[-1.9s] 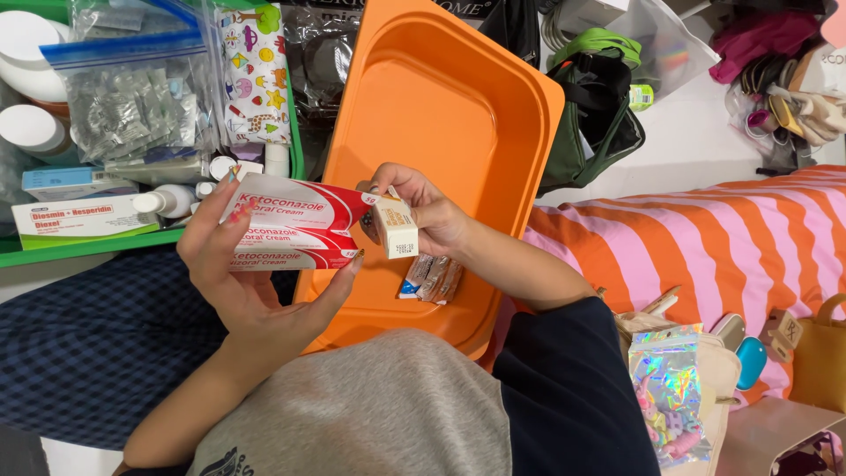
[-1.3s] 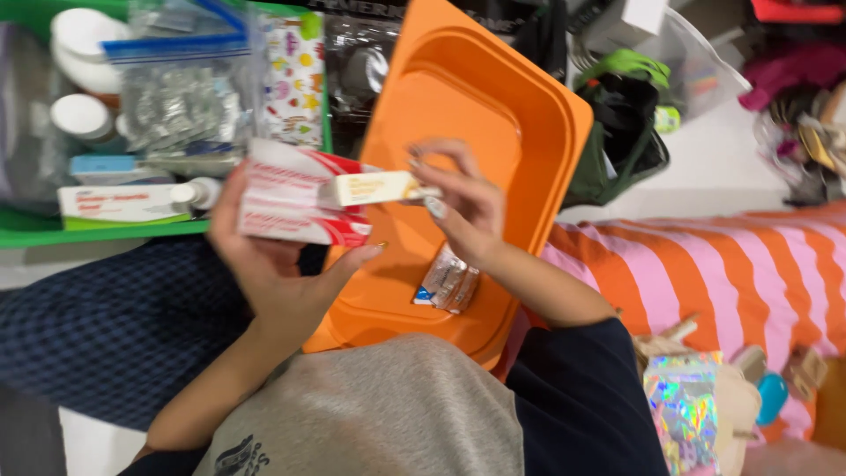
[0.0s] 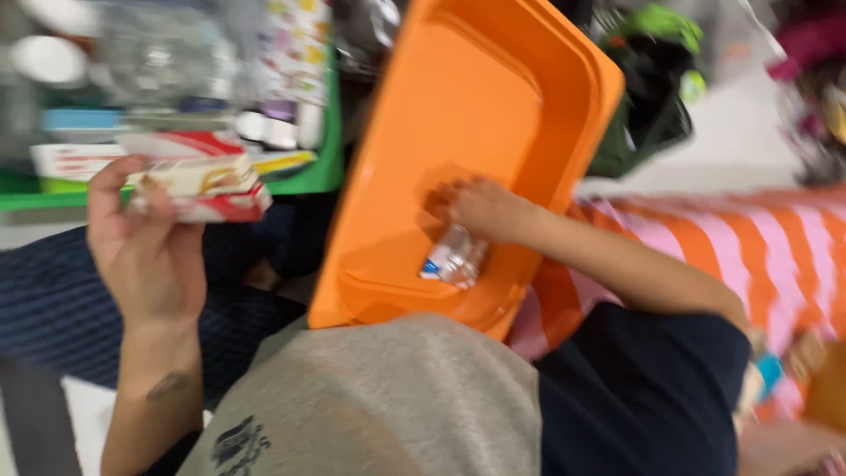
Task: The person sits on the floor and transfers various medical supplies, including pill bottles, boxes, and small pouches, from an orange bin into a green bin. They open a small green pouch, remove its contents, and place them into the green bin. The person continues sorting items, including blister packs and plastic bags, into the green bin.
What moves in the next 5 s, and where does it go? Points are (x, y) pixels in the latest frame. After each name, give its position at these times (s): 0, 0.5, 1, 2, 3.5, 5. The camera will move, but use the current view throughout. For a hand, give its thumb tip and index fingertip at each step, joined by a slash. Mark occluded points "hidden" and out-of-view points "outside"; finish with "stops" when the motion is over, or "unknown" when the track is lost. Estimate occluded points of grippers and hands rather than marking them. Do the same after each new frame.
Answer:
red and white ketoconazole cream boxes: (198, 178) (74, 116) (20, 59) hidden hidden (71, 113)
small cream ointment box: (198, 177) (69, 118) (19, 60) hidden hidden hidden
white and blue medicine sachet: (440, 254) (437, 249) (306, 150) hidden hidden hidden
left hand: (144, 185)/(126, 164) (28, 120)/(0, 104) outside (26, 109)/(41, 83) (24, 119)/(34, 106) (2, 129)/(22, 109)
right hand: (465, 225)/(435, 213) (464, 233)/(449, 232) (390, 126)/(372, 101) (84, 92)/(62, 85) (139, 113)/(130, 110) (149, 134)/(124, 102)

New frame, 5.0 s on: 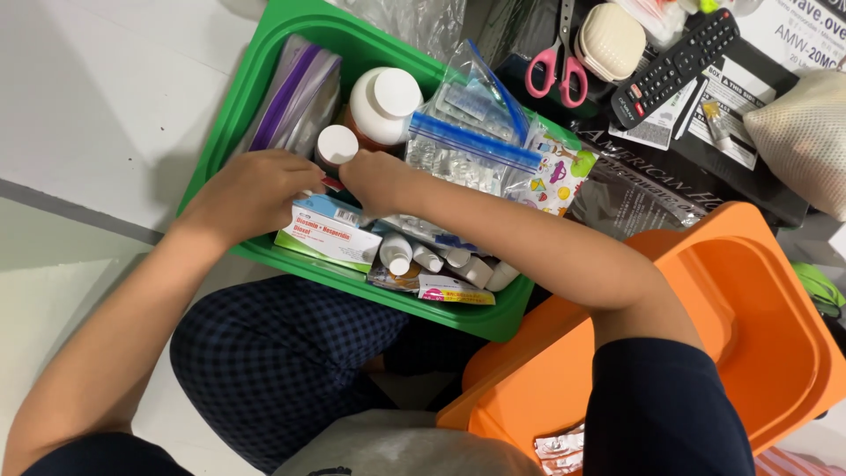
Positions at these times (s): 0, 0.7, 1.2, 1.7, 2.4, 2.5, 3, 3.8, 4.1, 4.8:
red and white ketoconazole cream boxes: (328, 186) (319, 186) (334, 200) (327, 208) (328, 172) stops
small cream ointment box: hidden (319, 190) (328, 181) hidden hidden hidden (333, 160) stops
silver foil blister strips: (560, 450) (560, 450) (560, 450) (560, 450) (560, 450) (560, 450) (581, 453) (430, 306) (428, 291) (373, 216)
left hand: (296, 195)/(316, 187) (305, 196)/(303, 173) (314, 182)/(310, 167) (316, 224)/(331, 181) (449, 302)/(477, 270) (547, 404)/(581, 391) (564, 442)/(598, 437) (430, 331)/(417, 276) (423, 321)/(415, 290) (380, 237)/(373, 204)
right hand: (364, 213)/(360, 185) (374, 228)/(373, 188) (353, 211)/(342, 164) (341, 201)/(340, 184) (628, 429)/(614, 387) (619, 435)/(605, 394) (590, 448)/(583, 430) (461, 329)/(437, 283) (453, 316)/(437, 270) (405, 218)/(391, 196)

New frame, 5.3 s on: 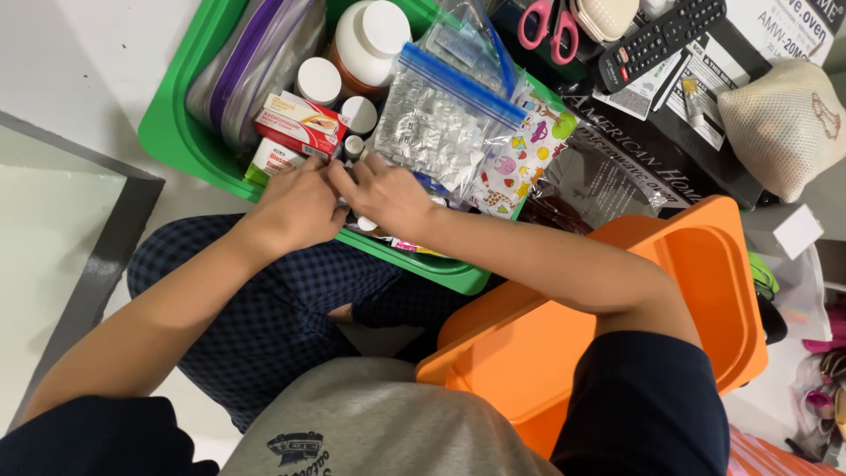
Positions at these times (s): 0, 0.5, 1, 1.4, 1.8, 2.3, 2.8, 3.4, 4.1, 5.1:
silver foil blister strips: (342, 198) (339, 198) (336, 197) (338, 187) (359, 186) hidden hidden hidden hidden hidden
zip bag full of foil pill packets: (439, 126) (439, 126) (439, 126) (439, 126) (439, 126) (421, 134) (397, 195) (354, 193) (323, 195) (354, 261)
zip bag with flat blister packs: (467, 42) (467, 42) (467, 42) (467, 42) (467, 42) (467, 42) (467, 42) (467, 42) (467, 42) (433, 80)
left hand: (342, 213)/(334, 186) (334, 215)/(335, 183) (333, 220)/(327, 187) (306, 150)/(322, 101) (334, 157)/(350, 106) (415, 145)/(388, 97) (362, 156)/(364, 127) (281, 187)/(295, 108) (293, 158)/(258, 122) (354, 144)/(344, 112)
right hand: (370, 210)/(337, 163) (370, 210)/(341, 158) (379, 214)/(357, 187) (371, 212)/(361, 187) (428, 211)/(420, 158) (448, 187)/(481, 83) (427, 151)/(427, 135) (387, 141)/(369, 121) (342, 189)/(359, 125) (419, 84)/(466, 29)

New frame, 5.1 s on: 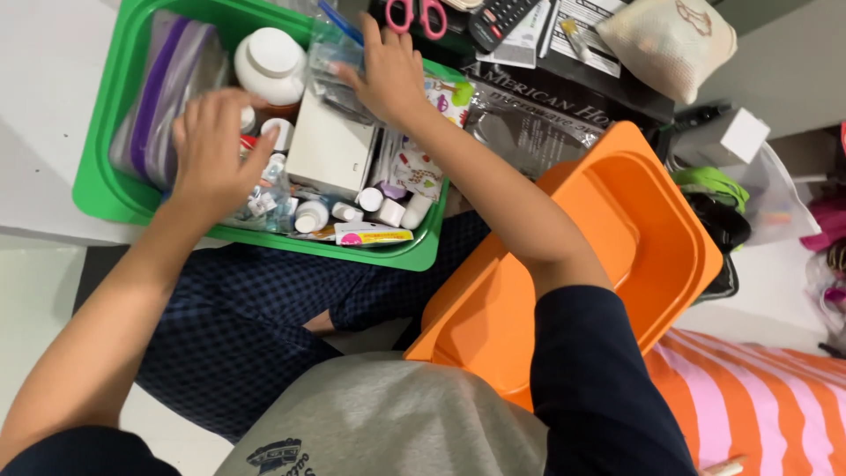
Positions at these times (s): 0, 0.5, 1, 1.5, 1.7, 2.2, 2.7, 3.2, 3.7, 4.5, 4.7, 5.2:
zip bag with flat blister packs: (341, 69) (290, 79) (226, 105) (217, 105) (236, 114) (246, 123) (225, 120) (238, 118) stops
white pouch with colorful cartoon print: (434, 132) (434, 132) (434, 132) (434, 132) (434, 132) (434, 132) (434, 132) (434, 123) (412, 121) (245, 66) (274, 102) (309, 139)
left hand: (274, 134)/(256, 107) (278, 70)/(269, 55) (178, 109)/(186, 46) (188, 79)/(151, 52) (210, 92)/(179, 71) (258, 124)/(242, 73) (278, 159)/(264, 108) (431, 155)/(414, 92) (412, 130)/(441, 93) (181, 53)/(133, 19) (225, 87)/(193, 59) (285, 158)/(251, 78)
right hand: (332, 78)/(358, 17) (318, 60)/(319, 30) (290, 103)/(257, 64) (261, 118)/(258, 92) (273, 123)/(275, 91) (270, 134)/(274, 121) (334, 136)/(314, 89) (551, 198)/(564, 145) (563, 177)/(590, 115) (294, 95)/(268, 60) (321, 102)/(292, 78) (363, 163)/(332, 121)

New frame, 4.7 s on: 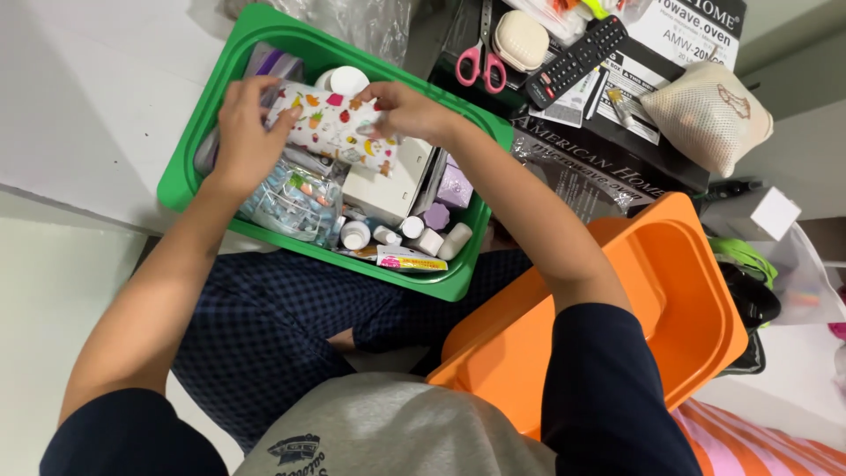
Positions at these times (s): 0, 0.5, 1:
white pouch with colorful cartoon print: (333, 126) (362, 156) (471, 118)
left hand: (294, 109)/(272, 83) (339, 175)/(323, 103) (351, 207)/(353, 192)
right hand: (374, 130)/(352, 106) (407, 187)/(384, 146) (447, 167)/(447, 133)

